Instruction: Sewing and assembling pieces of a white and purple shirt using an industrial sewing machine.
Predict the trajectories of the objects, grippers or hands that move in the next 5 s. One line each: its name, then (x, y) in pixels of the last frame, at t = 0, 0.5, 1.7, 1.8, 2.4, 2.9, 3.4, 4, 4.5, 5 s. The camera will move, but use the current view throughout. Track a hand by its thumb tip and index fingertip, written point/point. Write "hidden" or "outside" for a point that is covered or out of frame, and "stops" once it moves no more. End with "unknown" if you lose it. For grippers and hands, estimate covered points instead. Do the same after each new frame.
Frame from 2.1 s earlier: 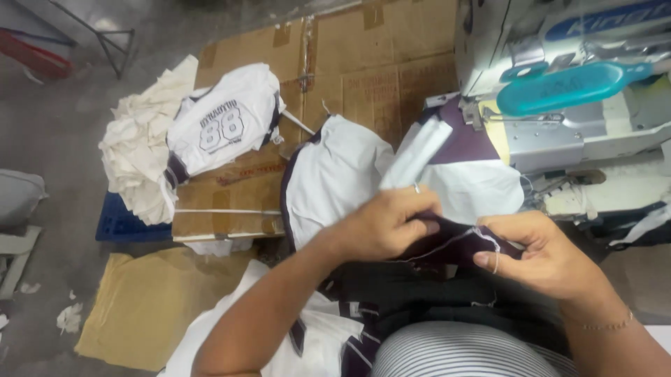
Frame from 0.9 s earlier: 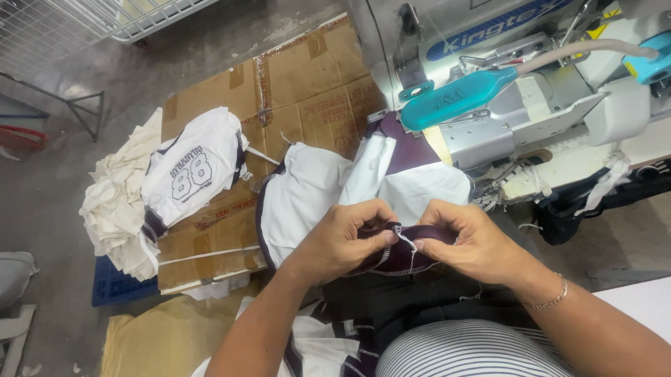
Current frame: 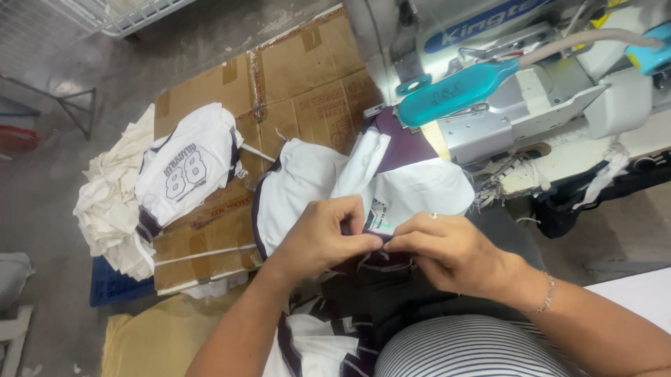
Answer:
white and purple shirt: (362, 186) (283, 206) (280, 201) (279, 201) (280, 186) (292, 187) (290, 196) (289, 208) (293, 196) (314, 201)
left hand: (380, 247)/(362, 235) (31, 282)/(82, 275) (68, 198)/(95, 196) (71, 195)/(98, 197) (30, 166)/(67, 165) (0, 184)/(59, 176) (10, 192)/(61, 185) (42, 211)/(85, 210) (65, 193)/(103, 194) (171, 174)/(187, 183)
right hand: (408, 244)/(389, 250) (436, 147)/(408, 140) (382, 159)/(383, 155) (390, 168)/(378, 154) (405, 142)/(434, 142) (402, 136)/(413, 129) (412, 147)/(415, 145) (397, 148)/(396, 151) (403, 197)/(407, 190) (412, 216)/(404, 209)

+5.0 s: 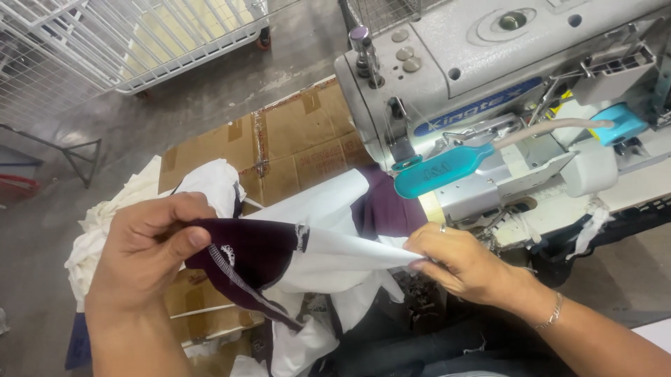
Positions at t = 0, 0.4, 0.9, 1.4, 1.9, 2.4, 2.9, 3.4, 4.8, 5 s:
white and purple shirt: (325, 251) (329, 242) (334, 225) (344, 235) (350, 241) (354, 246) (354, 253) (354, 254) (351, 253) (358, 251)
left hand: (206, 231)/(215, 237) (237, 214)/(244, 216) (290, 185)/(284, 187) (347, 225)/(330, 229) (377, 236)/(366, 237) (376, 240)/(359, 237) (347, 245)/(338, 239) (323, 220)/(314, 217) (318, 227)/(345, 237) (346, 226)/(366, 240)
right hand: (412, 263)/(405, 256) (410, 258)/(406, 249) (410, 255)/(407, 250) (409, 254)/(403, 247) (404, 251)/(408, 251) (404, 253)/(411, 252) (409, 252)/(415, 254) (410, 244)/(404, 232) (402, 248)/(410, 247) (404, 251)/(413, 250)

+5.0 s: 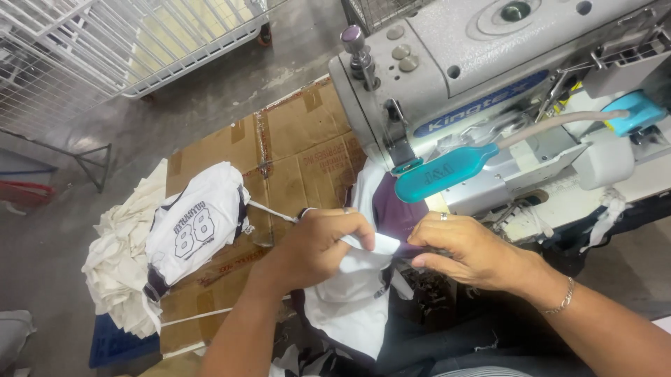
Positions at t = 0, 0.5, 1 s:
white and purple shirt: (362, 257) (355, 250) (341, 248)
left hand: (348, 233)/(369, 247) (295, 214)/(314, 206) (288, 230)/(297, 207)

